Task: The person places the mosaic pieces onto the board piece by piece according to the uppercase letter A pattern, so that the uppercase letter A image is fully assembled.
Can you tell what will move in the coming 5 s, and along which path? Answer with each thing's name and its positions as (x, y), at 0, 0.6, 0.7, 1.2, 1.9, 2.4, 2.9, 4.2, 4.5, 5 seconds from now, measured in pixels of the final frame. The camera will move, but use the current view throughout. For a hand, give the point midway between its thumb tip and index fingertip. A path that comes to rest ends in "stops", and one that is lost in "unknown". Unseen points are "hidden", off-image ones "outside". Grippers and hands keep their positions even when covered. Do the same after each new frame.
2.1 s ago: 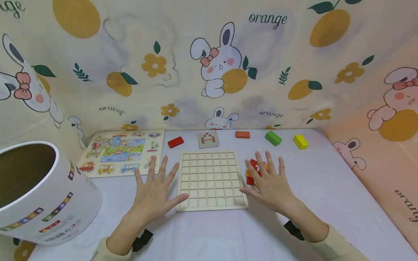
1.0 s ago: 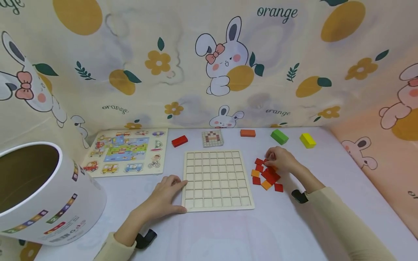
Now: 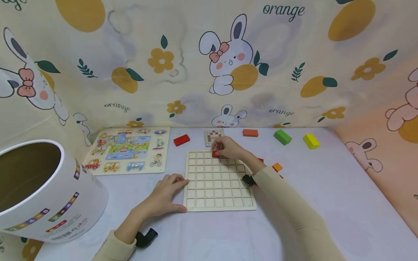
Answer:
red square mosaic tile: (261, 160) (261, 160) (261, 160) (259, 161) (250, 154) (208, 159) stops
red square mosaic tile: hidden hidden hidden hidden hidden hidden hidden (275, 168) (254, 158) (225, 160)
right hand: (219, 151) (230, 151) (241, 152) (263, 160) (251, 154) (211, 157) (211, 159) (273, 169) (256, 159) (228, 157)

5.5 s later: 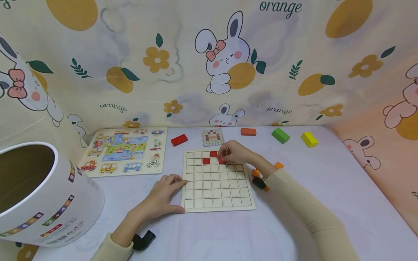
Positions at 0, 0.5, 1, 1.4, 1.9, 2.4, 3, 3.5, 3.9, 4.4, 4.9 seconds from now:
red square mosaic tile: (267, 174) (267, 174) (267, 174) (265, 174) (266, 174) (265, 174) (266, 174) (267, 174) (239, 165) (202, 165) (198, 168)
right hand: (224, 159) (225, 159) (258, 166) (266, 174) (267, 174) (267, 174) (267, 175) (266, 175) (241, 165) (205, 165) (201, 168)

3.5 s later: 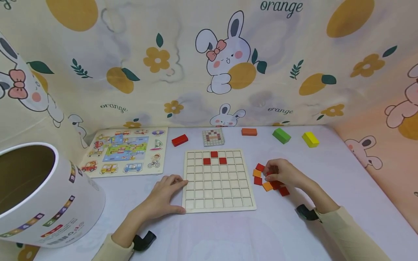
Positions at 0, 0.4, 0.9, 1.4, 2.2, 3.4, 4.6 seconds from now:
red square mosaic tile: (268, 174) (240, 165) (203, 165) (199, 169) stops
red square mosaic tile: (260, 167) (260, 167) (260, 167) (260, 167) hidden (262, 167) (199, 177)
right hand: (267, 175) (241, 165) (206, 165) (201, 168) (218, 161) (264, 169) (201, 175)

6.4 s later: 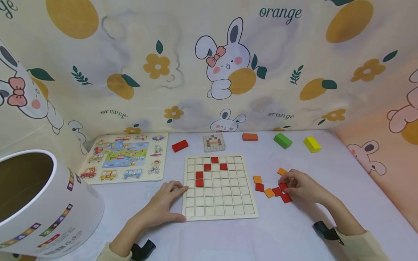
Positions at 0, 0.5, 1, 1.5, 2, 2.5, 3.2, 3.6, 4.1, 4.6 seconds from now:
red square mosaic tile: (283, 186) (285, 189) (235, 184) (201, 190) stops
red square mosaic tile: (286, 198) (286, 198) (286, 198) (286, 198) (286, 198) (286, 198) (286, 198) (286, 198) (287, 199) (272, 181)
right hand: (284, 187) (284, 186) (238, 184) (203, 188) (201, 190) (203, 190) (238, 179) (280, 190) (286, 199) (272, 181)

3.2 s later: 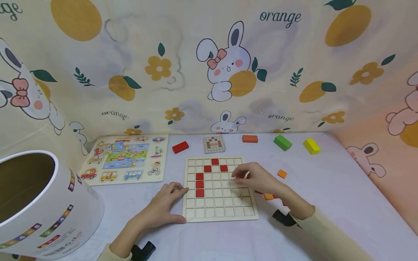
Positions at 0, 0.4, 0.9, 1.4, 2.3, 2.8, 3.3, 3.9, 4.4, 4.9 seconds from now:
red square mosaic tile: (286, 200) (286, 200) (288, 200) (272, 183) (232, 174) stops
right hand: (238, 181) (280, 191) (286, 200) (272, 182) (235, 172) (235, 173) (237, 174) (263, 189) (261, 192) (256, 185)

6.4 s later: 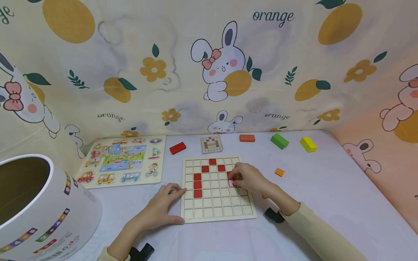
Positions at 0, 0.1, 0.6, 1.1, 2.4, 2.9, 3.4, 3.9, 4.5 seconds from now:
red square mosaic tile: hidden hidden (274, 192) (273, 192) (266, 182) (233, 188) (234, 191) stops
right hand: (234, 182) (234, 182) (256, 177) (271, 192) (267, 184) (235, 187) (237, 191) (259, 172) (280, 170)

